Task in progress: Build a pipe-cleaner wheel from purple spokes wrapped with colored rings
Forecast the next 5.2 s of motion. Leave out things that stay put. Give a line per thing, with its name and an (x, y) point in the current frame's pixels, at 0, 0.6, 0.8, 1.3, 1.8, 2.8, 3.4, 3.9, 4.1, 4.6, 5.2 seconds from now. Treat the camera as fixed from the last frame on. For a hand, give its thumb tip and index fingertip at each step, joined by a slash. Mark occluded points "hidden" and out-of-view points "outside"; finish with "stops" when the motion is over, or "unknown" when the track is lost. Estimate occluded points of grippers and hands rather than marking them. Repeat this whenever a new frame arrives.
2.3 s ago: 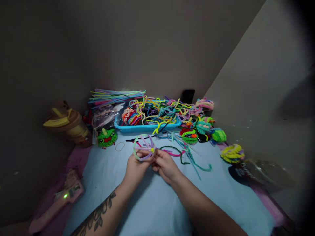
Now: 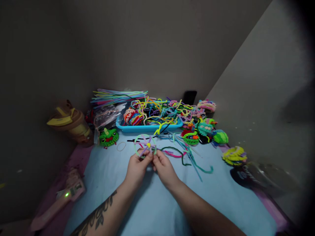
purple-spoked pipe-cleaner wheel with pale green rim: (146, 146) (147, 146) (150, 143) (149, 143) (149, 144) (148, 145) (151, 144) (153, 143) stops
right hand: (152, 154)/(150, 159) (154, 155)/(151, 154) (157, 153)/(154, 156) (154, 153)/(153, 154) (155, 153)/(156, 154) (154, 153)/(152, 152) (158, 151)/(159, 153) (161, 150)/(162, 151) (161, 150)/(162, 151) (162, 149)/(164, 150) (155, 153)/(154, 151)

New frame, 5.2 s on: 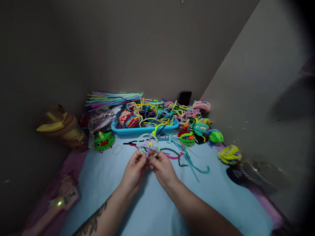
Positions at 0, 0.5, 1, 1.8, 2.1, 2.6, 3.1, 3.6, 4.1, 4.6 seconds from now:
left hand: (147, 155)/(146, 156) (148, 155)/(147, 159) (149, 158)/(148, 155) (148, 159)/(149, 162) (149, 158)/(149, 161) stops
right hand: (150, 155)/(150, 154) (148, 157)/(151, 156) (151, 154)/(150, 156) (149, 158)/(148, 161) (149, 158)/(149, 161) (147, 157)/(148, 162) (147, 157)/(147, 157) (147, 157)/(147, 160) stops

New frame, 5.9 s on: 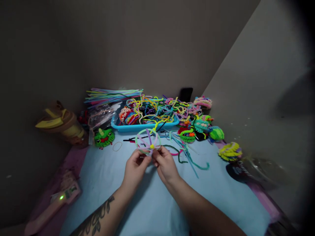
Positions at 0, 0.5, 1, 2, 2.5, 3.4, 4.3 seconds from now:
purple-spoked pipe-cleaner wheel with pale green rim: (148, 142) (148, 144) (148, 144) (146, 150) (145, 154) (148, 170) (147, 154)
left hand: (151, 156)/(150, 153) (148, 156)/(150, 153) (147, 155)/(149, 154) (137, 147)/(140, 146) (136, 148)/(136, 152) (146, 159)/(145, 161) (139, 147)/(137, 150)
right hand: (153, 150)/(155, 152) (151, 156)/(151, 151) (150, 158)/(151, 152) (157, 146)/(154, 151) (156, 150)/(153, 152) (151, 156)/(153, 159) (155, 152)/(160, 153)

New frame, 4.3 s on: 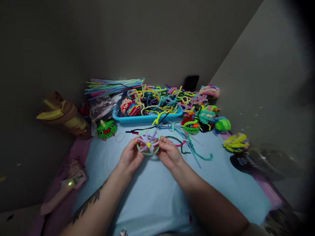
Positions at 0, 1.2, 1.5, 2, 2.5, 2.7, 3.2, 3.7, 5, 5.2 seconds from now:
purple-spoked pipe-cleaner wheel with pale green rim: (149, 144) (151, 141) (153, 138) (150, 149) (151, 150) (154, 148) (148, 143) (149, 138) (130, 126) (131, 128)
left hand: (141, 138)/(139, 141) (151, 146)/(150, 148) (149, 145)/(147, 139) (147, 143)/(148, 149) (146, 140)/(149, 143) (146, 139)/(148, 140) (136, 135)/(137, 134) (144, 139)/(143, 139) (126, 130)/(125, 135) (127, 130)/(127, 134)
right hand: (157, 142)/(162, 144) (161, 135)/(160, 138) (161, 136)/(162, 138) (153, 145)/(154, 150) (156, 142)/(157, 145) (159, 136)/(160, 140) (157, 140)/(159, 142) (158, 138)/(160, 140) (198, 137)/(194, 132) (202, 133)/(200, 129)

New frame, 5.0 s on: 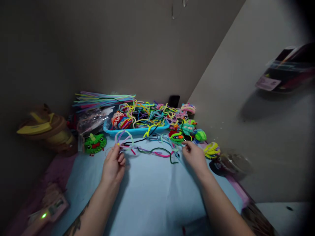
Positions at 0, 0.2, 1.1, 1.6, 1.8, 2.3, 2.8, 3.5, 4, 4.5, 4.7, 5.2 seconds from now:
purple-spoked pipe-cleaner wheel with pale green rim: (124, 140) (125, 141) (129, 144) (116, 146) (115, 146) (109, 143) (124, 141) (107, 138) (104, 137) (101, 138) stops
teal pipe cleaner: (177, 150) (177, 150) (147, 156) (147, 157) (146, 157) (142, 146) (138, 153) (141, 145) (142, 143) (140, 155) (139, 154) (137, 155)
light blue pipe cleaner: (181, 163) (181, 163) (181, 163) (173, 152) (175, 147) (173, 131) stops
left hand: (121, 144)/(119, 149) (121, 144)/(121, 147) (138, 154)/(127, 143) (127, 149)/(117, 144) (126, 148)/(114, 145) (119, 146)/(108, 144) (135, 152)/(121, 143) (120, 144)/(108, 140) (118, 144)/(106, 140) (115, 143)/(104, 139) stops
right hand: (184, 148)/(181, 144) (187, 144)/(185, 140) (150, 160)/(147, 158) (171, 157)/(172, 151) (177, 153)/(177, 147) (175, 138)/(176, 134) (141, 155)/(137, 152) (158, 144)/(152, 144) (168, 139)/(164, 139) (163, 145)/(156, 142) (160, 152)/(152, 148) (158, 156)/(154, 153)

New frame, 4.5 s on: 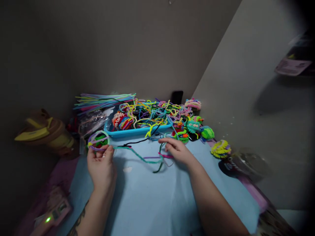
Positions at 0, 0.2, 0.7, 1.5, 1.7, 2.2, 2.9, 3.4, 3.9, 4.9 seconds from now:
purple-spoked pipe-cleaner wheel with pale green rim: (98, 141) (98, 141) (97, 141) (96, 142) (97, 142) (97, 139) (121, 141) (123, 141) (151, 173) (143, 152)
teal pipe cleaner: (140, 157) (140, 156) (138, 157) (137, 159) (137, 160) (141, 144) (145, 158) (152, 155) (152, 150) (159, 146)
left hand: (114, 146)/(103, 142) (113, 146)/(101, 143) (112, 146)/(100, 143) (112, 147)/(100, 143) (112, 147)/(101, 144) (112, 147)/(101, 143) (133, 151)/(123, 147) (127, 149)/(132, 149) (147, 163)/(149, 162) (133, 153)/(135, 150)
right hand: (166, 146)/(158, 142) (162, 153)/(153, 149) (160, 158)/(156, 154) (161, 161)/(159, 157) (160, 162)/(159, 159) (168, 141)/(170, 145) (152, 156)/(151, 145) (159, 157)/(151, 152) (154, 152)/(150, 152) (148, 154)/(150, 155)

